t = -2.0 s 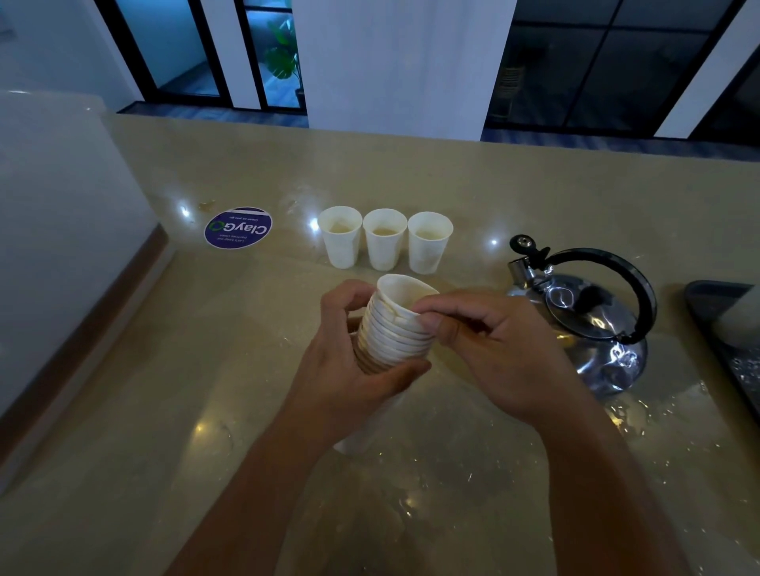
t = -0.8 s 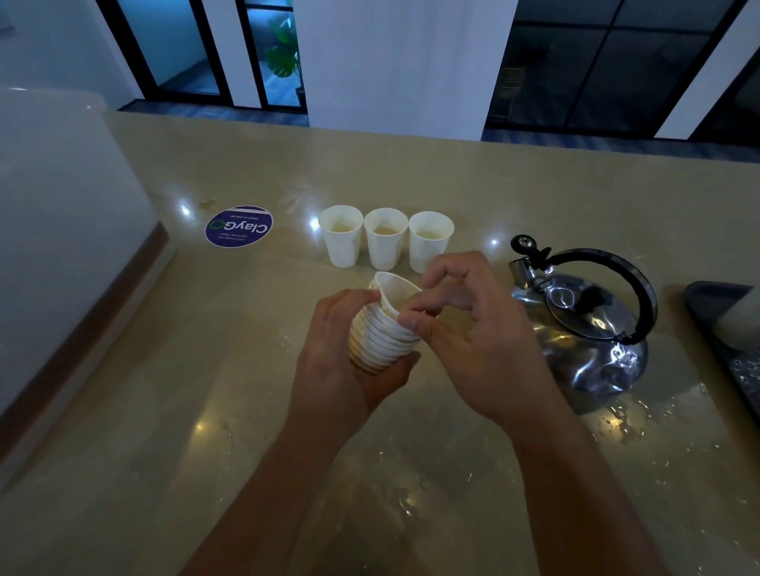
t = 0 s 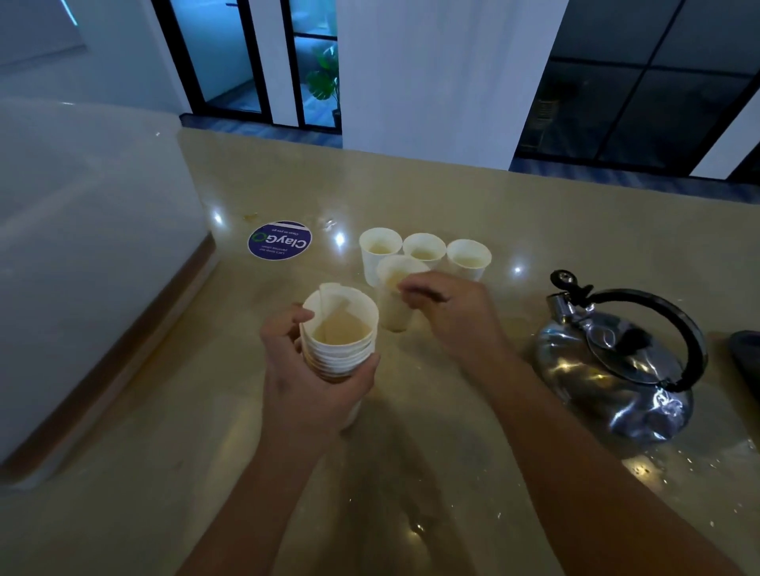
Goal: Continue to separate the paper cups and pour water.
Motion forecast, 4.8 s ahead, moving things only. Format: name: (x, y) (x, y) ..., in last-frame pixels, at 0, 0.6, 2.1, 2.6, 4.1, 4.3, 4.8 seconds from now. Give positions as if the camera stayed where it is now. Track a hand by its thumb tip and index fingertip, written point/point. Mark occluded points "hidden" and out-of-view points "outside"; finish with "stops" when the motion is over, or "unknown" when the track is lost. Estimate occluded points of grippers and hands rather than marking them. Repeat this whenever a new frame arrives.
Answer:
steel kettle with black handle: (614, 368) (614, 368) (538, 373) (468, 338) (451, 324) (452, 325) (499, 326)
white paper cup: (398, 292) (372, 287) stops
left hand: (383, 364)/(311, 313) (382, 367)/(317, 291) (493, 217)/(510, 211) (408, 221)/(414, 211) (385, 228)/(396, 216) (385, 229)/(397, 218) (481, 205)/(492, 191)
right hand: (409, 296)/(398, 284) (393, 300)/(380, 287) (562, 268)/(567, 267) (465, 217)/(467, 216) (410, 204)/(419, 214) (413, 204)/(422, 214) (539, 189)/(549, 185)

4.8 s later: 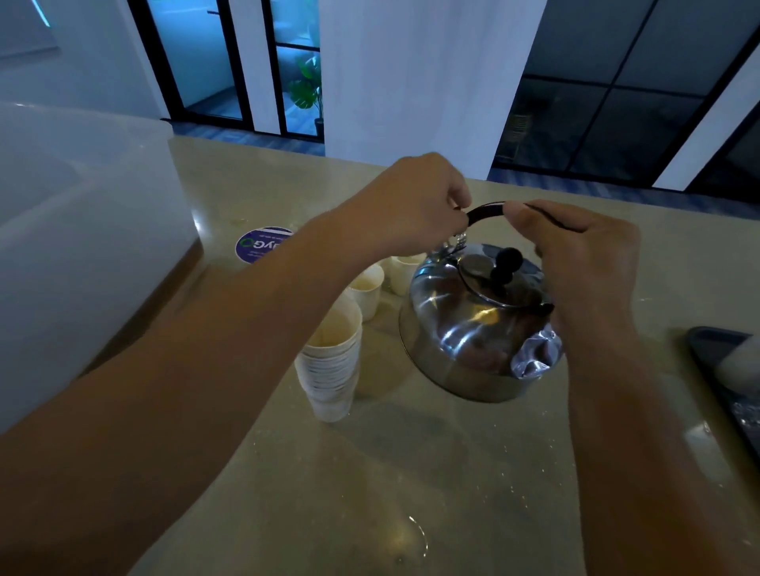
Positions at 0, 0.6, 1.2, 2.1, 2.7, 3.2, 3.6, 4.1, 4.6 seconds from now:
stack of white paper cups: (329, 362) (329, 362) (329, 362) (347, 349) (324, 346) (325, 353) stops
steel kettle with black handle: (481, 318) (584, 397) (584, 403) (611, 410) (611, 410) (611, 410) (611, 410) (605, 407) (601, 433)
white paper cup with torn rim: hidden hidden hidden (351, 323) (447, 255) (440, 363) (450, 370) stops
left hand: (462, 210)/(472, 198) (578, 322)/(581, 273) (579, 346)/(590, 288) (388, 356)/(324, 294) (368, 357)/(294, 291) (416, 415)/(411, 369) (465, 429)/(484, 411) (533, 433)/(572, 426) (473, 398)/(504, 392)
right hand: (513, 196)/(522, 192) (622, 299)/(633, 300) (619, 317)/(632, 311) (369, 341)/(356, 331) (491, 241)/(487, 233) (445, 370)/(438, 366) (549, 330)/(542, 320) (625, 322)/(622, 314) (605, 333)/(611, 323)

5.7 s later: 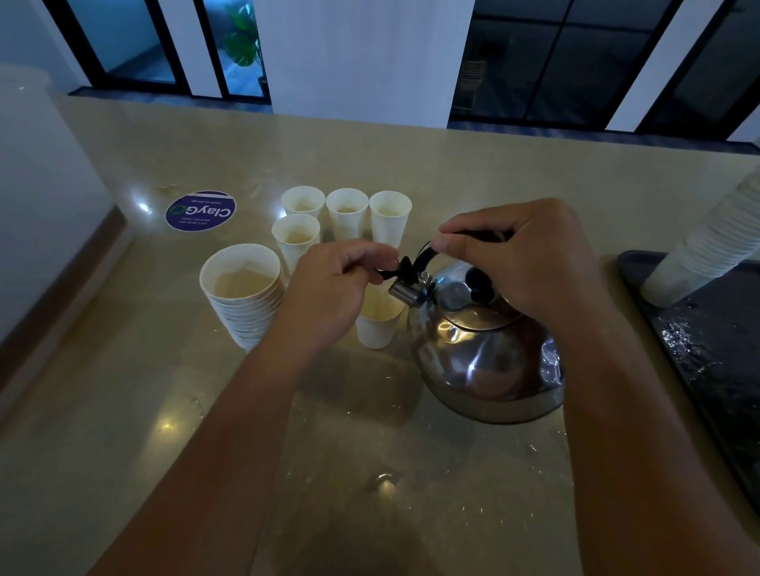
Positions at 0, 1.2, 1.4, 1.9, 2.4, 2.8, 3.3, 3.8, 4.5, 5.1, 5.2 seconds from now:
stack of white paper cups: (246, 297) (246, 297) (246, 297) (246, 297) (246, 297) (246, 297) (246, 297) (246, 297) (246, 297) (269, 298) (277, 298)
steel kettle with black handle: (487, 337) (489, 339) (495, 340) (524, 333) (521, 322) stops
white paper cup with torn rim: (379, 316) (379, 316) (379, 316) (379, 316) (379, 316) (375, 302) (362, 263) (347, 242) (342, 237) stops
left hand: (362, 271)/(398, 254) (369, 276)/(402, 253) (413, 299)/(445, 271) (491, 351)/(509, 320) (425, 360)/(438, 341) (384, 343)/(360, 319) (359, 297)/(346, 276) (356, 276)/(335, 245) (336, 365)/(336, 317) (309, 317)/(233, 252) (316, 314)/(239, 248)
right hand: (436, 237)/(443, 222) (460, 232)/(466, 223) (510, 229)/(516, 222) (552, 244)/(559, 239) (545, 233)/(561, 216) (384, 337)/(384, 307) (360, 286)/(375, 270) (343, 261)/(360, 246) (345, 244)/(341, 251) (286, 263)/(314, 282) (294, 262)/(321, 279)

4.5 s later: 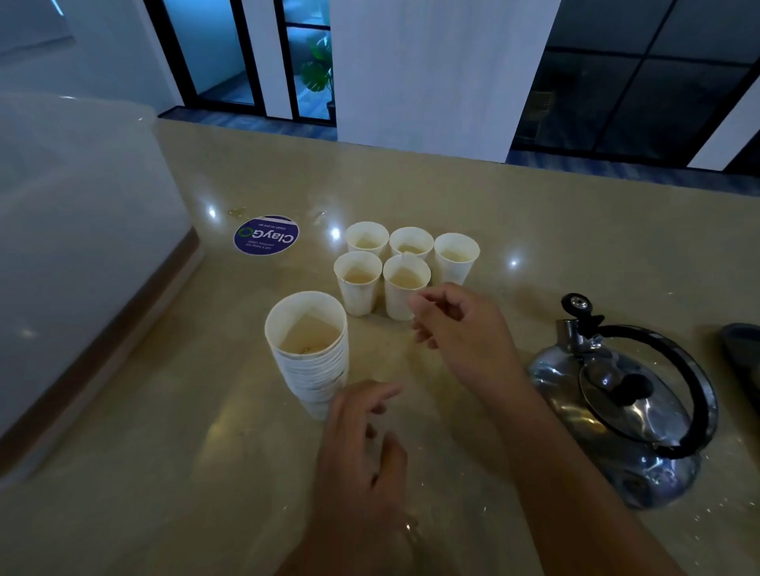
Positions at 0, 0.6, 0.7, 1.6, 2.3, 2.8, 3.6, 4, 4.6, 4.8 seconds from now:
stack of white paper cups: (310, 354) (328, 347) (337, 348) (330, 344) (311, 356) stops
steel kettle with black handle: (617, 412) (617, 412) (617, 412) (617, 412) (617, 412) (617, 412) (631, 428) (618, 422) (608, 422) (610, 420)
white paper cup: hidden (315, 339) (325, 338) (360, 296) (470, 380) (526, 403) stops
left hand: (394, 437)/(400, 385) (367, 373)/(301, 303) (375, 371)/(306, 298) (369, 363)/(304, 296) (440, 429)/(443, 387) (521, 420)/(533, 389) (529, 336)/(563, 307) (466, 341)/(527, 288) (441, 346)/(502, 302) (437, 353)/(498, 306)
right hand: (413, 298)/(407, 305) (352, 318)/(379, 342) (360, 317)/(387, 339) (419, 256)/(428, 285) (485, 358)/(497, 380) (644, 310)/(642, 309) (663, 320)/(685, 324) (631, 302)/(644, 297) (574, 304)/(579, 292) (568, 300)/(571, 292)

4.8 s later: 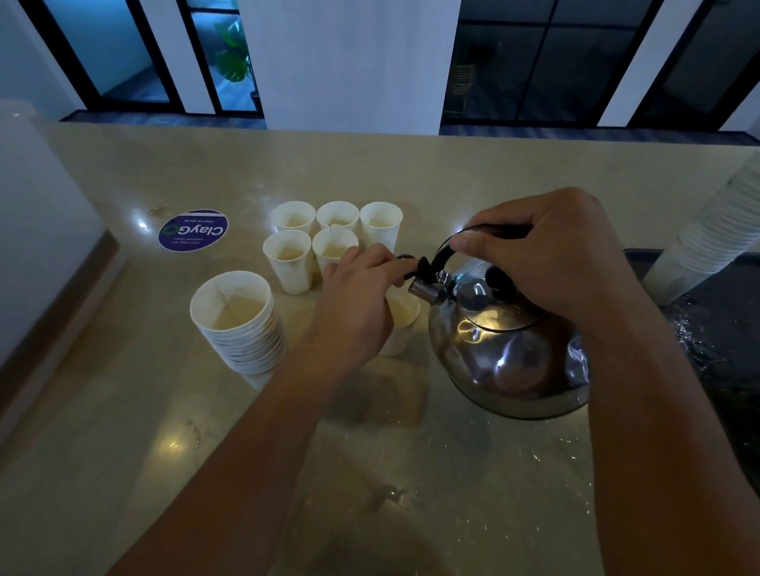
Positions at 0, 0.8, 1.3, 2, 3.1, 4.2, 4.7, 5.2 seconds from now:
stack of white paper cups: (241, 327) (241, 327) (241, 327) (241, 327) (241, 327) (241, 327) (241, 327) (287, 324)
steel kettle with black handle: (508, 333) (514, 338) (511, 343) (517, 346) (509, 334) stops
white paper cup: (401, 321) (401, 321) (401, 321) (401, 321) (387, 292) (382, 253) stops
left hand: (365, 307)/(413, 256) (364, 313)/(417, 268) (379, 304)/(426, 254) (458, 298)/(480, 252) (392, 316)/(370, 312) (383, 309)/(366, 269) (301, 392)/(291, 368) (322, 338)/(258, 273)
right hand: (455, 234)/(458, 227) (454, 245)/(458, 236) (485, 235)/(489, 232) (532, 256)/(540, 253) (402, 296)/(398, 305) (395, 240)/(409, 248) (291, 261)/(315, 307) (312, 284)/(330, 310)

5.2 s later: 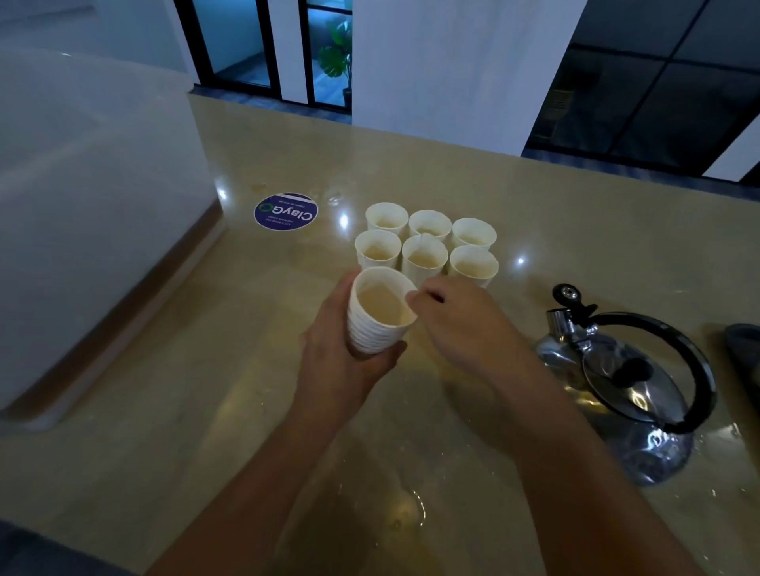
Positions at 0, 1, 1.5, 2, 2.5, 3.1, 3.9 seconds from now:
stack of white paper cups: (375, 325) (338, 301) stops
steel kettle with black handle: (617, 395) (617, 395) (617, 395) (619, 414) (624, 402) (582, 391) (575, 374)
white paper cup: (384, 302) (440, 335) (447, 338) stops
left hand: (407, 347)/(363, 271) (375, 315)/(318, 242) (456, 311)/(472, 272) (566, 368)/(582, 331) (504, 311)/(537, 277) (451, 296)/(494, 277) (428, 290)/(473, 280)
right hand: (409, 291)/(421, 321) (468, 322)/(469, 345) (647, 281)/(640, 312) (658, 333)/(662, 350) (636, 298)/(654, 305) (557, 280)/(568, 276) (519, 263)/(535, 258)

